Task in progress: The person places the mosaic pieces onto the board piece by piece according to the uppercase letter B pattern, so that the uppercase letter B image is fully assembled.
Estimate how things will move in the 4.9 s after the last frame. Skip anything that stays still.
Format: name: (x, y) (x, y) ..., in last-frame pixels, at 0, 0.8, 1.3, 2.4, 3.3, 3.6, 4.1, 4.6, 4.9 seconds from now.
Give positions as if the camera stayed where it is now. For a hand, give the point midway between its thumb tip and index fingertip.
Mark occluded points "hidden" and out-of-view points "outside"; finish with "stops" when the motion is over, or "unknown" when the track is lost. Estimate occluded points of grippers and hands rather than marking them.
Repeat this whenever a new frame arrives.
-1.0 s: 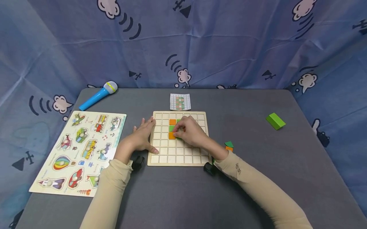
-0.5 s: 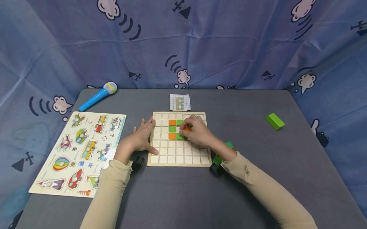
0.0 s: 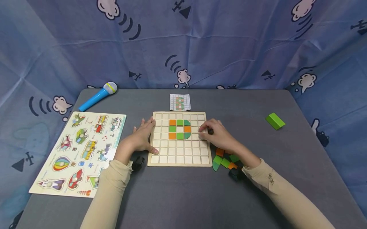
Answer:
teal quarter-circle tile: hidden hidden (230, 145) (200, 138) (187, 143) stops
right hand: (205, 134) (228, 143) (235, 148) (205, 139) (193, 143) (195, 145) (214, 143) (225, 148) (231, 155)

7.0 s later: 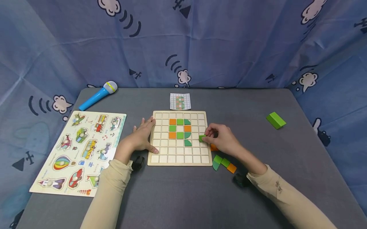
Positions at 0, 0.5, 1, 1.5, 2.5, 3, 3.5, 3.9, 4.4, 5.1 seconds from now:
green square tile: (202, 138) (195, 139) (181, 141) (171, 143) stops
orange square tile: (227, 151) (227, 151) (227, 151) (227, 151) (227, 151) (227, 151) (223, 147) (219, 141) (203, 137) (181, 141)
right hand: (210, 138) (201, 138) (188, 140) (178, 142) (213, 137) (222, 143) (225, 147) (223, 139) (208, 136) (187, 140)

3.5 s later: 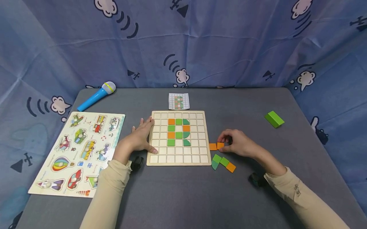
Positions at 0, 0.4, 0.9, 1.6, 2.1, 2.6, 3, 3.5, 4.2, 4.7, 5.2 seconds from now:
orange square tile: (221, 146) (217, 140) (201, 136) (180, 141) stops
right hand: (224, 147) (222, 139) (207, 136) (186, 140) (188, 138) (208, 133) (218, 137) (222, 146) (223, 152) (221, 152) (219, 148)

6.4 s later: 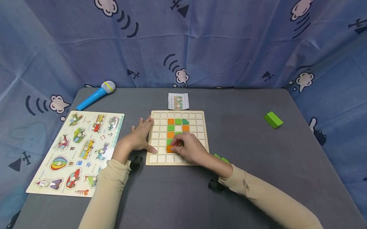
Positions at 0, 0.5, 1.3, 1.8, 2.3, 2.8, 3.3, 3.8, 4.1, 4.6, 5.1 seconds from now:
green square tile: (217, 156) (217, 156) hidden hidden (217, 159) (217, 156) (198, 145) (187, 148) stops
right hand: (177, 148) (178, 151) (198, 155) (210, 154) (217, 161) (217, 158) (202, 145) (194, 148) (193, 148) (200, 147) (215, 148)

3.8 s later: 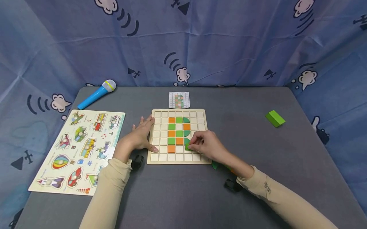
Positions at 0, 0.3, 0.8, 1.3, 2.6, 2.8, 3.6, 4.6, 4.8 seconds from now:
green square tile: (227, 163) (227, 163) (227, 163) (227, 163) (228, 164) (225, 166) (199, 146) (172, 154) (171, 157)
right hand: (195, 147) (194, 147) (201, 146) (216, 147) (234, 167) (232, 169) (205, 145) (179, 154) (178, 156)

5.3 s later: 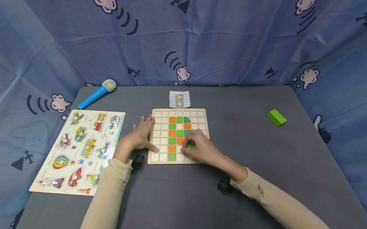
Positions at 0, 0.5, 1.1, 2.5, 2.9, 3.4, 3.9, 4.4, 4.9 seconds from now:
orange square tile: (237, 170) (237, 170) (238, 171) (220, 148) (201, 148) (183, 154) (181, 156) stops
right hand: (189, 150) (213, 141) (237, 169) (222, 143) (205, 147) (189, 152) (188, 153) (191, 157) (189, 158)

